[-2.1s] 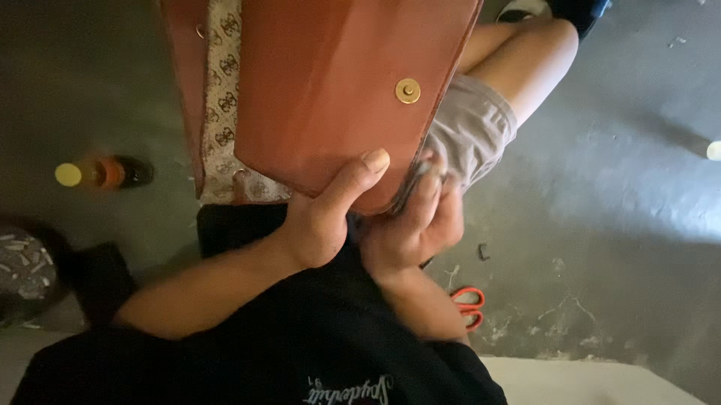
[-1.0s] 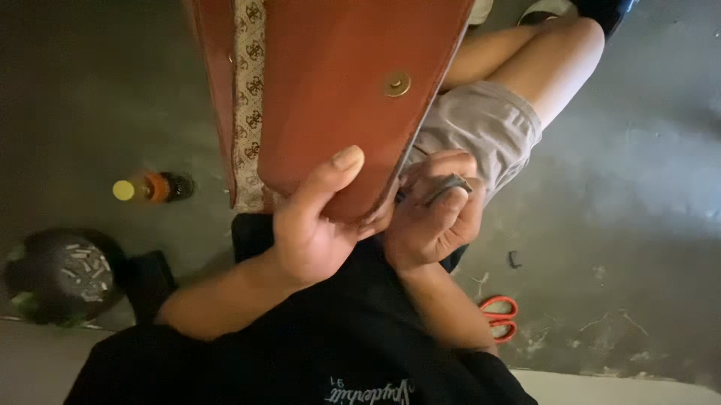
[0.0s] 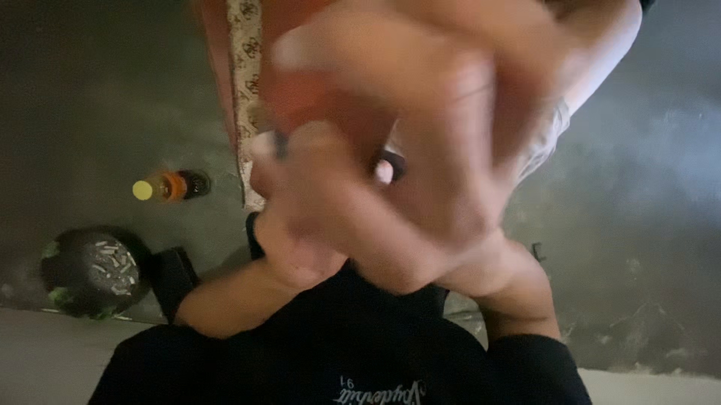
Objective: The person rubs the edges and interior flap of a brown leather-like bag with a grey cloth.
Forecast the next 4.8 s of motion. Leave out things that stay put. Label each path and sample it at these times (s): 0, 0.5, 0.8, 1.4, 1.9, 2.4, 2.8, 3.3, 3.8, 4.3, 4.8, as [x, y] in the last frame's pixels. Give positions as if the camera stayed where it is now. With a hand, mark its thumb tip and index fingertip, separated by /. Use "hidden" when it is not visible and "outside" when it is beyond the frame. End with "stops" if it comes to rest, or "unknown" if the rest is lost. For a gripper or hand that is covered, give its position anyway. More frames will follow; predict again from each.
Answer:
brown leather bag with patterned fabric: [276, 79] [303, 89] [304, 92] [287, 92] [354, 73] outside [319, 97] [405, 81] [296, 85] [280, 100] [278, 91]
small folded grey cloth: [279, 144] [356, 99] [406, 70] [517, 5] outside outside outside outside [541, 185] [459, 192] [496, 161]
left hand: [317, 222]/[327, 206] [330, 149]/[328, 215] [333, 147]/[345, 209] [313, 149]/[395, 193] [411, 301]/[469, 315] [471, 187]/outside [477, 203]/[545, 105] [495, 246]/[498, 139] [431, 149]/[473, 107] [446, 156]/[468, 109] [431, 147]/[468, 112]
right hand: [353, 105]/[419, 142] outside [457, 27]/[430, 60] outside outside outside outside outside/[608, 23] [585, 166]/[541, 209] [500, 186]/[472, 224] [521, 153]/[497, 199]

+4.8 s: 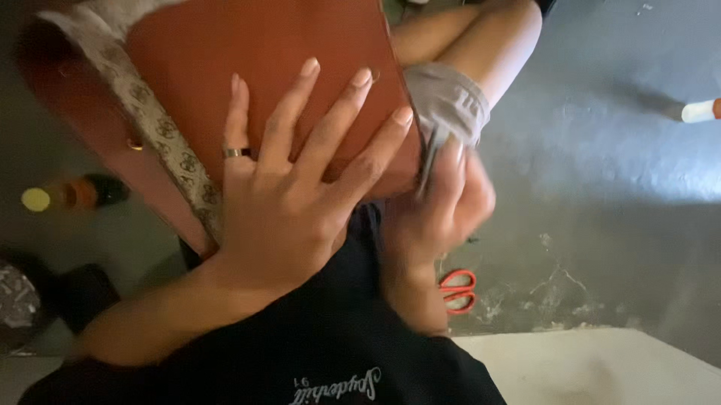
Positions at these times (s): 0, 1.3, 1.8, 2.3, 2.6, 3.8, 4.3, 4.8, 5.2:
brown leather bag with patterned fabric: [208, 96] [205, 93] [211, 103] [209, 108] [213, 102] [208, 104] [207, 108] [211, 118] [216, 129]
small folded grey cloth: [429, 163] [424, 141] [431, 165] [434, 177] [462, 171] [516, 167] [462, 178] [511, 127] [504, 146]
left hand: [370, 152]/[402, 118] [379, 165]/[401, 124] [371, 159]/[402, 122] [388, 174]/[401, 126] [389, 165]/[401, 130] [360, 160]/[395, 137] [354, 172]/[393, 139] [388, 160]/[394, 156] [396, 171]/[392, 164]
right hand: [450, 155]/[432, 198] [447, 141]/[427, 188] [456, 146]/[424, 165] [449, 139]/[454, 191] [473, 150]/[476, 199] [515, 154]/[478, 174] [449, 128]/[434, 110] [532, 130]/[488, 137] [522, 143]/[495, 154]

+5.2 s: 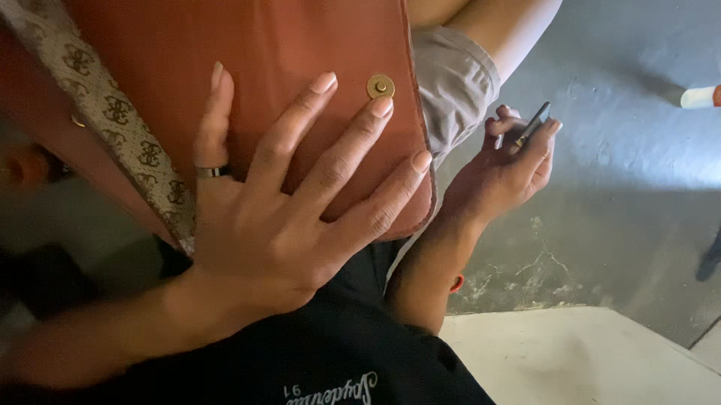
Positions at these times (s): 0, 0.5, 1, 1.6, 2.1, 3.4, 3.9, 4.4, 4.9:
brown leather bag with patterned fabric: [186, 96] [178, 69] [243, 24] [279, 32] [91, 7] [215, 22] [213, 25] [209, 30] [184, 35]
small folded grey cloth: [531, 128] [524, 133] [453, 171] [457, 169] [230, 28] [369, 114] [375, 129] [340, 159] [299, 195]
left hand: [417, 160]/[417, 153] [391, 154]/[416, 127] [367, 257]/[413, 123] [389, 256]/[384, 68] [278, 188]/[202, 64] [288, 174]/[324, 143] [289, 172]/[326, 148] [321, 182]/[276, 158] [304, 209]/[322, 64]
right hand: [552, 127]/[518, 136] [551, 131]/[510, 144] [503, 212]/[419, 162] [539, 213]/[423, 164] [229, 1]/[300, 97] [403, 139]/[365, 105] [391, 163]/[361, 116] [347, 194]/[333, 139] [299, 225]/[332, 171]

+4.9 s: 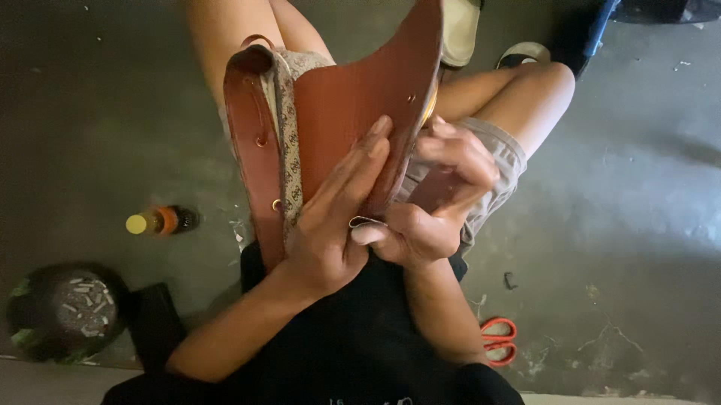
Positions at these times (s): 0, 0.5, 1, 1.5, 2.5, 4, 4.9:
brown leather bag with patterned fabric: [315, 135] [314, 137] [312, 137] [305, 135] [298, 132] [306, 137] [307, 130]
small folded grey cloth: [366, 223] [362, 228] [372, 233] [349, 245] [399, 220] [406, 183] [445, 155]
left hand: [371, 227]/[383, 146] [367, 235]/[377, 156] [370, 224]/[377, 164] [356, 233]/[354, 185] [361, 222]/[382, 169] [354, 209]/[378, 158] [345, 195]/[375, 152]
right hand: [367, 237]/[387, 210] [367, 244]/[363, 216] [374, 251]/[377, 220] [366, 258]/[376, 247] [413, 209]/[390, 229] [430, 164]/[402, 201] [474, 136]/[448, 114]

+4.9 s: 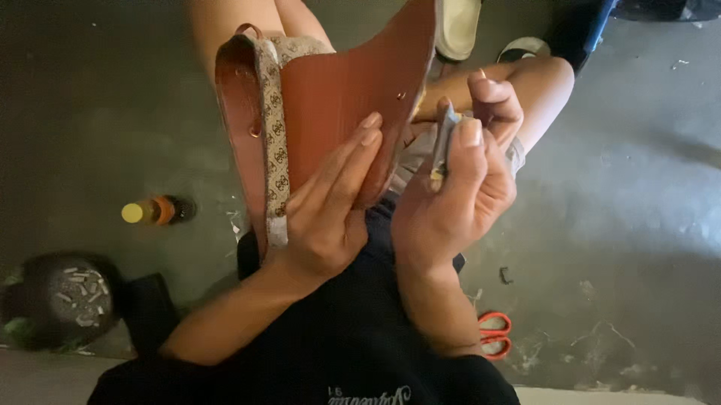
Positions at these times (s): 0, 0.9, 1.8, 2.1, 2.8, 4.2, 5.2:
brown leather bag with patterned fabric: [306, 118] [304, 129] [306, 127] [308, 120] [306, 116] [302, 127] [345, 135]
small folded grey cloth: [444, 144] [397, 195] [393, 168] [400, 157] [390, 139] [481, 104] [470, 186]
left hand: [344, 184]/[375, 141] [348, 195]/[374, 147] [351, 194]/[376, 149] [352, 199]/[377, 149] [362, 183]/[372, 135] [336, 196]/[365, 144] [422, 191]/[453, 156]
right hand: [473, 124]/[447, 103] [429, 153]/[420, 134] [414, 140]/[399, 185] [423, 135]/[408, 186] [408, 123]/[395, 152] [504, 91]/[488, 84] [486, 187]/[455, 204]

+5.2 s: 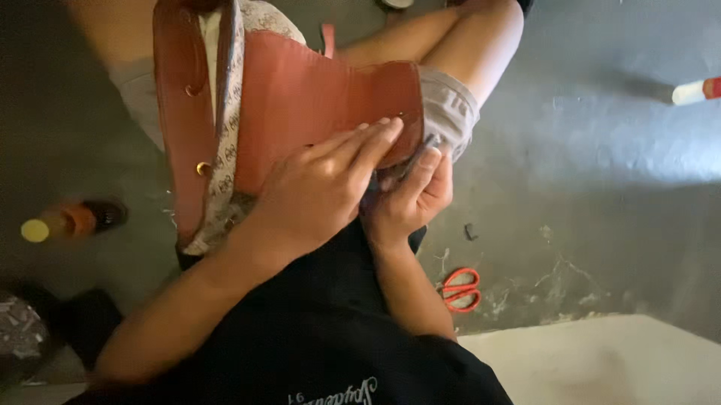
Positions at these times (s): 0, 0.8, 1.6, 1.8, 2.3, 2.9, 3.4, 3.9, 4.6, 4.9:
brown leather bag with patterned fabric: [265, 113] [283, 113] [295, 115] [294, 110] [290, 114] [291, 113] [295, 122] [300, 107] [293, 109] [286, 110]
small folded grey cloth: [418, 158] [427, 137] [412, 120] [411, 113] [425, 94] [423, 93] [437, 110] [372, 166] [369, 137] [386, 116]
left hand: [366, 168]/[395, 125] [379, 147]/[386, 114] [374, 141]/[391, 109] [375, 139]/[391, 105] [371, 138]/[386, 104] [368, 141]/[381, 106] [366, 144]/[386, 119] [349, 160]/[360, 121] [343, 157]/[354, 122] [341, 154]/[350, 121]
right hand: [435, 157]/[404, 179] [425, 141]/[412, 164] [427, 118]/[415, 154] [427, 115]/[415, 153] [425, 104]/[415, 146] [420, 108]/[419, 149] [438, 114]/[413, 144] [389, 176]/[363, 160] [387, 138]/[377, 160] [397, 120]/[382, 155]

